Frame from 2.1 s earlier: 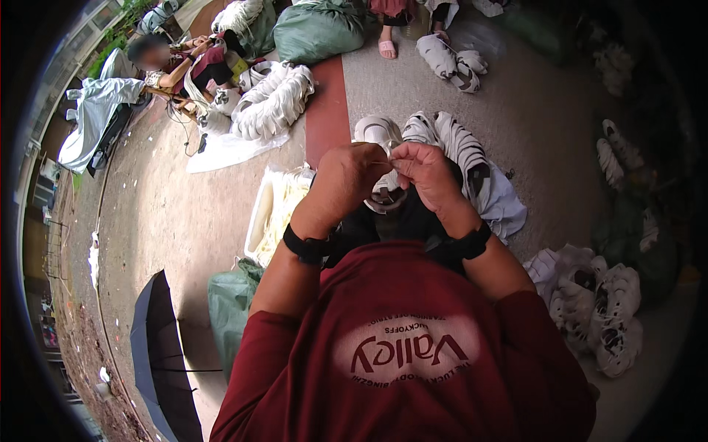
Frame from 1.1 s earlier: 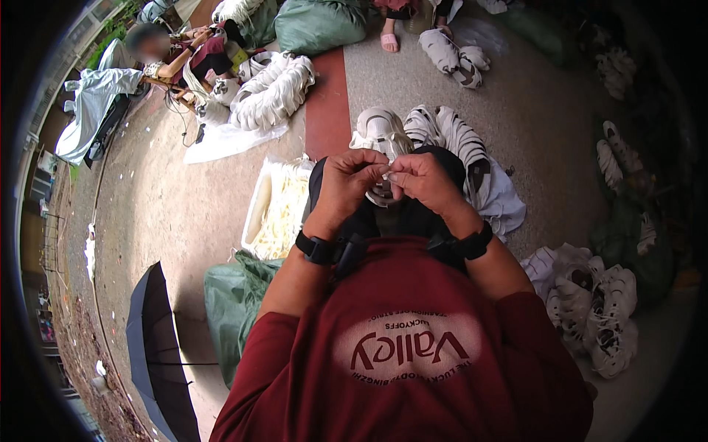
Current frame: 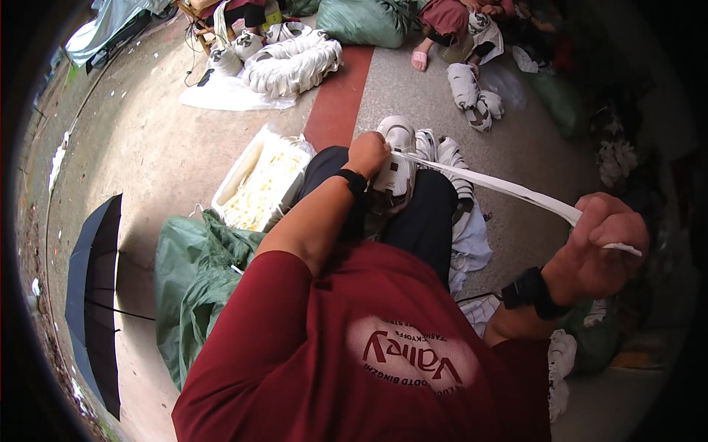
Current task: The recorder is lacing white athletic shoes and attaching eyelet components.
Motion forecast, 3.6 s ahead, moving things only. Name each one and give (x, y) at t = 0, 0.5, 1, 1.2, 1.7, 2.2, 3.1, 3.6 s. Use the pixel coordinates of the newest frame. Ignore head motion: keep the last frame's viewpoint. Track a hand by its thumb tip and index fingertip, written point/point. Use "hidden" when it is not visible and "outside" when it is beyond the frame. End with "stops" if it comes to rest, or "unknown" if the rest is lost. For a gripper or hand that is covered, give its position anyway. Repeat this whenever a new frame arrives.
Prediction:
white flat shoelace: (492, 182) (473, 185) (476, 187) (476, 187) (475, 189) (482, 173) (375, 182) (376, 178)
left hand: (387, 146)/(382, 147) (388, 148)/(386, 153) (375, 140)/(372, 144) (379, 137)/(379, 141) (389, 141)/(384, 148) (368, 132)/(371, 132) (403, 203)/(391, 200) (405, 200)/(394, 198)
right hand: (619, 255)/(595, 233) (597, 217)/(579, 206) (596, 217)/(576, 211) (594, 216)/(575, 210) (590, 213)/(570, 211) (611, 208)/(590, 200) (409, 155)/(409, 155) (408, 153)/(410, 151)

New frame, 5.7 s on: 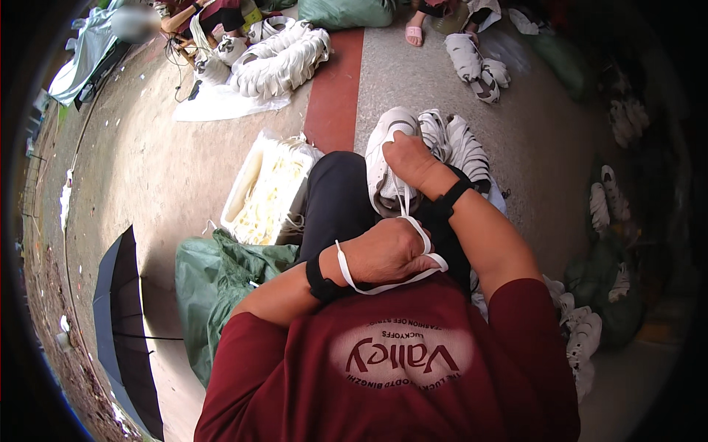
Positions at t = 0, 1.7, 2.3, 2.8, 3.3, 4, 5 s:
white flat shoelace: (409, 219) (421, 222) (399, 217) (405, 211) (402, 158) (396, 158) (405, 155)
left hand: (431, 265)/(417, 257) (456, 286)/(423, 277) (440, 261)/(421, 255) (443, 266)/(428, 257) (287, 174)/(300, 202) (348, 164)/(344, 149) (317, 186)/(315, 185)
right hand: (393, 153)/(394, 153) (386, 136)/(388, 140) (406, 166)/(411, 149) (408, 180)/(408, 173) (494, 169)/(495, 188) (418, 159)/(420, 158) (528, 152)/(529, 156)

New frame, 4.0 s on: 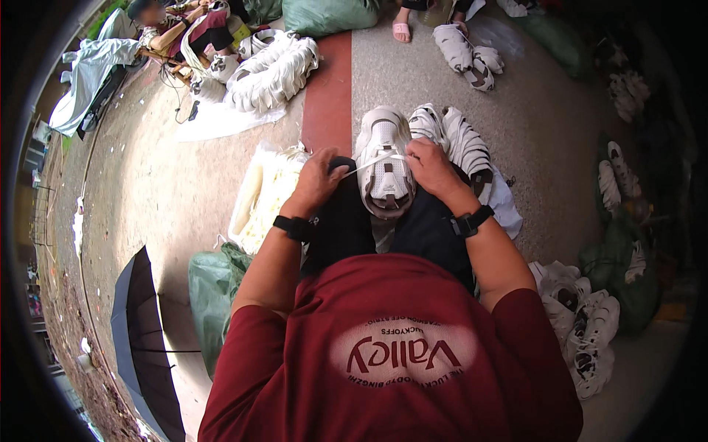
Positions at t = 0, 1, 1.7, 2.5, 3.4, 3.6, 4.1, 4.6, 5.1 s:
left hand: (341, 167)/(336, 153) (309, 192)/(308, 191) (213, 246)/(214, 248) (206, 275)/(204, 280) (363, 164)/(361, 168) (363, 163)/(360, 168) (370, 156)/(369, 161) (369, 153)/(365, 154) (372, 152)/(369, 151)
right hand: (409, 156)/(411, 154) (520, 137)/(522, 141) (557, 243)/(557, 245) (531, 241)/(534, 243) (405, 147)/(410, 154) (402, 147)/(410, 149) (401, 161)/(407, 155) (389, 167)/(384, 159) (390, 164)/(386, 151)

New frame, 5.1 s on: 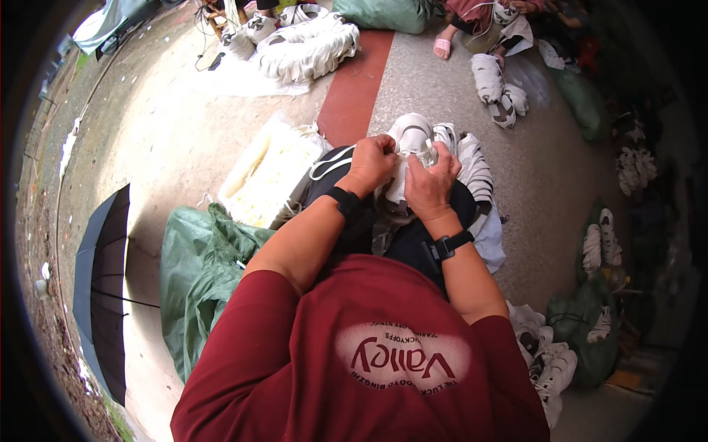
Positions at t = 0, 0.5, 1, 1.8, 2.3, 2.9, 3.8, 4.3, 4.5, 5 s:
white athletic shoe upper: (405, 162) (408, 160) (405, 162) (402, 165) (409, 166) (399, 158) (400, 150) (400, 148) (400, 148) (399, 158)
white flat shoelace: (407, 154) (415, 150) (413, 152) (412, 150) (419, 152) (380, 155) (405, 153) (417, 152) (417, 152) (403, 159)
left hand: (393, 154)/(390, 153) (403, 156)/(404, 152) (396, 154)/(392, 151) (392, 151)/(389, 152) (393, 151)/(396, 146) (378, 181)/(371, 179) (416, 170)/(413, 167) (419, 165)/(414, 167) (419, 164)/(414, 166) (388, 185)/(382, 183)
right hand: (409, 171)/(410, 158) (410, 167)/(406, 165) (408, 168)/(408, 160) (403, 168)/(402, 162) (396, 173)/(390, 160) (382, 162)/(386, 165) (422, 175)/(426, 161) (423, 168)/(424, 168) stops

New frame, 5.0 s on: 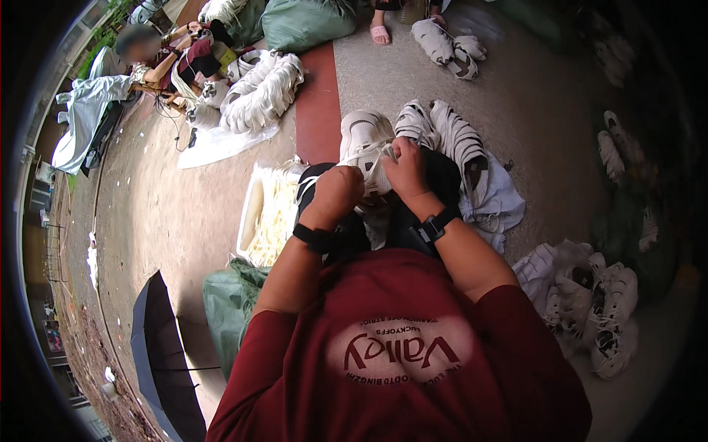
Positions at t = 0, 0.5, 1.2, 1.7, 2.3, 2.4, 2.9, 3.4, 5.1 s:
white athletic shoe upper: (370, 155) (368, 158) (366, 161) (364, 164) (366, 163) (368, 179) (362, 180) (362, 181) (355, 190)
white flat shoelace: (365, 155) (338, 168) (335, 171) (330, 177) (349, 185) (367, 165) (367, 165) (363, 170) (361, 172)
small black snips: hidden hidden hidden hidden (264, 207) (288, 205) (310, 225) (337, 232) (343, 216)
left hand: (360, 184)/(355, 184) (293, 270)/(291, 272) (315, 381)/(317, 392) (317, 371)/(326, 378) (264, 227)/(259, 224) (272, 207)/(269, 205) (324, 229)/(321, 213) (300, 247)/(301, 228) (337, 227)/(335, 220)
right hand: (384, 158)/(392, 152) (355, 170)/(363, 171) (363, 175)/(359, 166) (363, 176)/(358, 167) (370, 193)/(359, 179) (370, 201)/(360, 189) (369, 198)/(356, 180) (374, 200)/(362, 183) (368, 220)/(358, 209)

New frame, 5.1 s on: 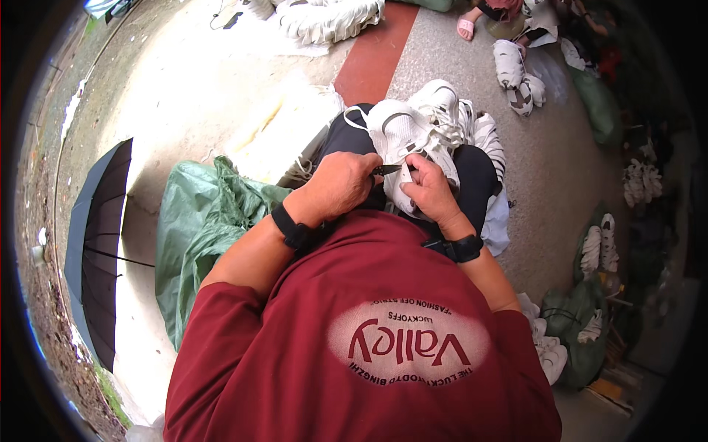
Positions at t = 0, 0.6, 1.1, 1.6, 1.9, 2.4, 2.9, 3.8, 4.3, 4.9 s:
small black snips: (386, 169) (384, 173) (391, 176) stops
left hand: (377, 176)/(376, 168) (376, 179)/(375, 173) (376, 188)/(374, 183) (383, 182)/(379, 182) (386, 179)/(382, 182) (387, 181)/(384, 181) (389, 183)/(393, 189) (387, 188)/(388, 186) (393, 188)/(394, 187) (389, 177)/(389, 194)
right hand: (405, 185)/(399, 169) (408, 189)/(401, 175) (405, 189)/(402, 182) (406, 187)/(404, 182) (405, 187)/(404, 181) (406, 187)/(404, 180) (403, 182)/(404, 180) (405, 190)/(407, 185) (406, 192)/(408, 182) (406, 199)/(411, 196)

